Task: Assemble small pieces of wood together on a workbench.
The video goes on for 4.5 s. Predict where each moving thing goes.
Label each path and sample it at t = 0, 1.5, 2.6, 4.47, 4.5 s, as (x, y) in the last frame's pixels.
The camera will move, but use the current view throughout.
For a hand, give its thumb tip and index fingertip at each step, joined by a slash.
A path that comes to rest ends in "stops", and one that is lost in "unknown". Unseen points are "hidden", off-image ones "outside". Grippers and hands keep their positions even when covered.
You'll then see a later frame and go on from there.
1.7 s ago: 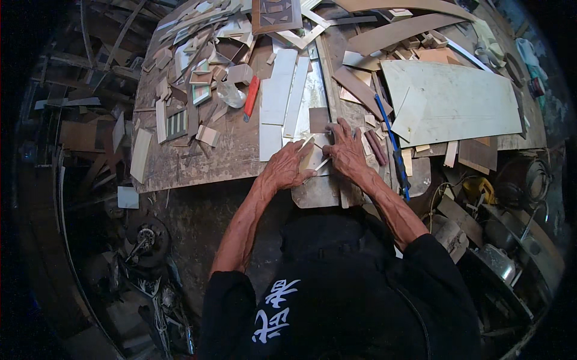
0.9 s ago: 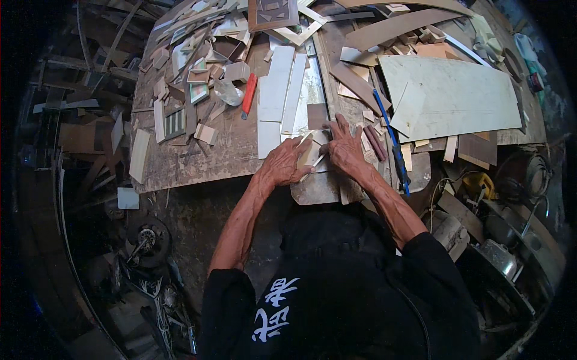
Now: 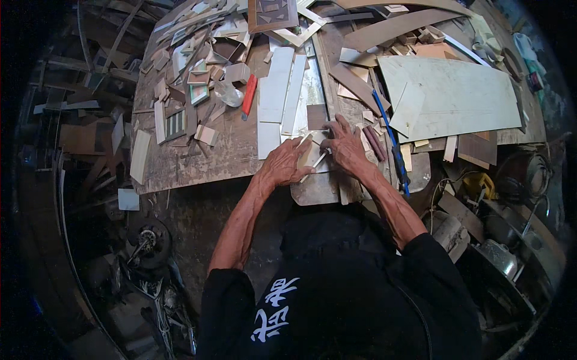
right hand: (331, 149)/(329, 148) (334, 151)/(325, 152) (332, 149)/(325, 149) (327, 141)/(324, 133) (328, 141)/(325, 132)

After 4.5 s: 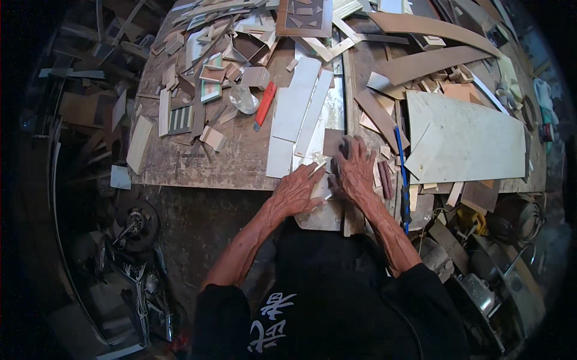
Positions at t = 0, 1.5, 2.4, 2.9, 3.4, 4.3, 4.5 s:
small rectangular wood piece: hidden hidden hidden hidden (373, 167) (346, 170) (345, 170)
right hand: (340, 167)/(339, 157) (336, 167)/(330, 164) (337, 166)/(344, 153) (359, 166)/(364, 158) (364, 183)/(360, 176) (345, 185)/(340, 179) (345, 183)/(340, 178)

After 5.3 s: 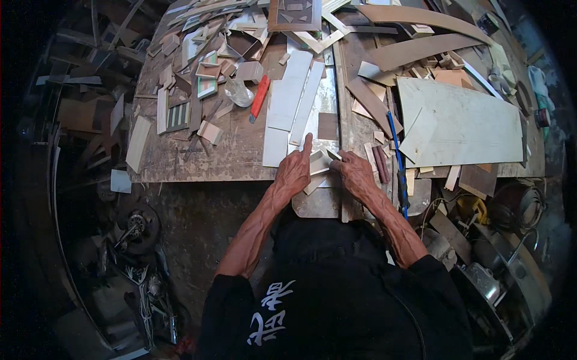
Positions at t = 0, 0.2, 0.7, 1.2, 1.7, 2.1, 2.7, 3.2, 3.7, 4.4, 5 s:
narrow pale wooden strip: (316, 161) (315, 161) (315, 159) (310, 157) (305, 153) (295, 148) (301, 150) (304, 156) stops
small rectangular wood piece: (333, 157) (333, 156) (333, 153) (332, 151) (332, 150) (332, 149) (331, 149) (332, 145) (332, 154) (323, 157) (320, 155)
left hand: (304, 162)/(306, 134) (305, 164)/(305, 140) (307, 162)/(306, 155) (302, 165)/(302, 150) (299, 160)/(299, 150) (293, 149)/(293, 144) (297, 154)/(298, 150) (299, 162)/(302, 154) stops
right hand: (343, 171)/(333, 164) (343, 171)/(334, 165) (344, 165)/(336, 163) (343, 163)/(336, 161) (342, 163)/(336, 161) (342, 163)/(338, 161) (342, 163)/(336, 160) (339, 160)/(334, 155) (341, 166)/(339, 165) (333, 173)/(328, 169) (330, 170)/(326, 168)

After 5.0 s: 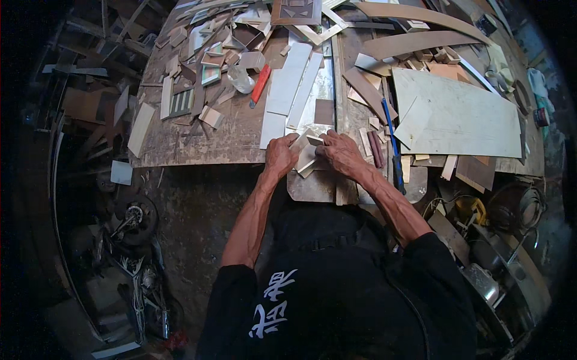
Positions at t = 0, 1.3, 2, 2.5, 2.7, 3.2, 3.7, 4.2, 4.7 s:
small rectangular wood piece: (316, 140) (315, 145) (315, 145) (314, 143) (314, 144) (314, 144) (356, 125) (363, 137) (357, 152)
left hand: (300, 146)/(300, 141) (296, 150)/(300, 133) (296, 155)/(303, 146) (299, 158)/(303, 147) (302, 159)/(303, 148) (308, 168)/(302, 148) stops
right hand: (325, 155)/(322, 153) (328, 159)/(320, 155) (329, 160)/(320, 156) (327, 156)/(320, 155) (327, 156)/(320, 155) (327, 157)/(319, 155) (352, 144)/(346, 132) (366, 148)/(362, 127) (368, 146)/(364, 131)

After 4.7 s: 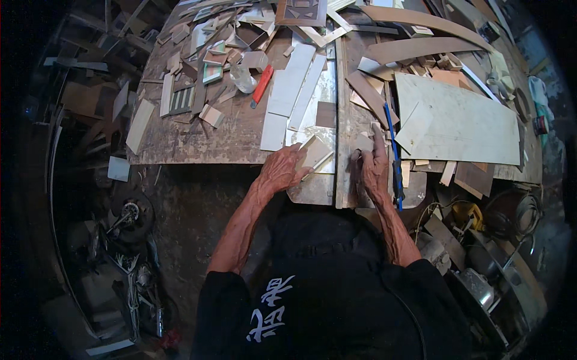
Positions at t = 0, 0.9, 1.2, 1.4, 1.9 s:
small rectangular wood piece: (357, 156) (321, 133) stops
right hand: (369, 150)/(365, 134) (328, 142)/(316, 140) (329, 141)/(319, 139) stops

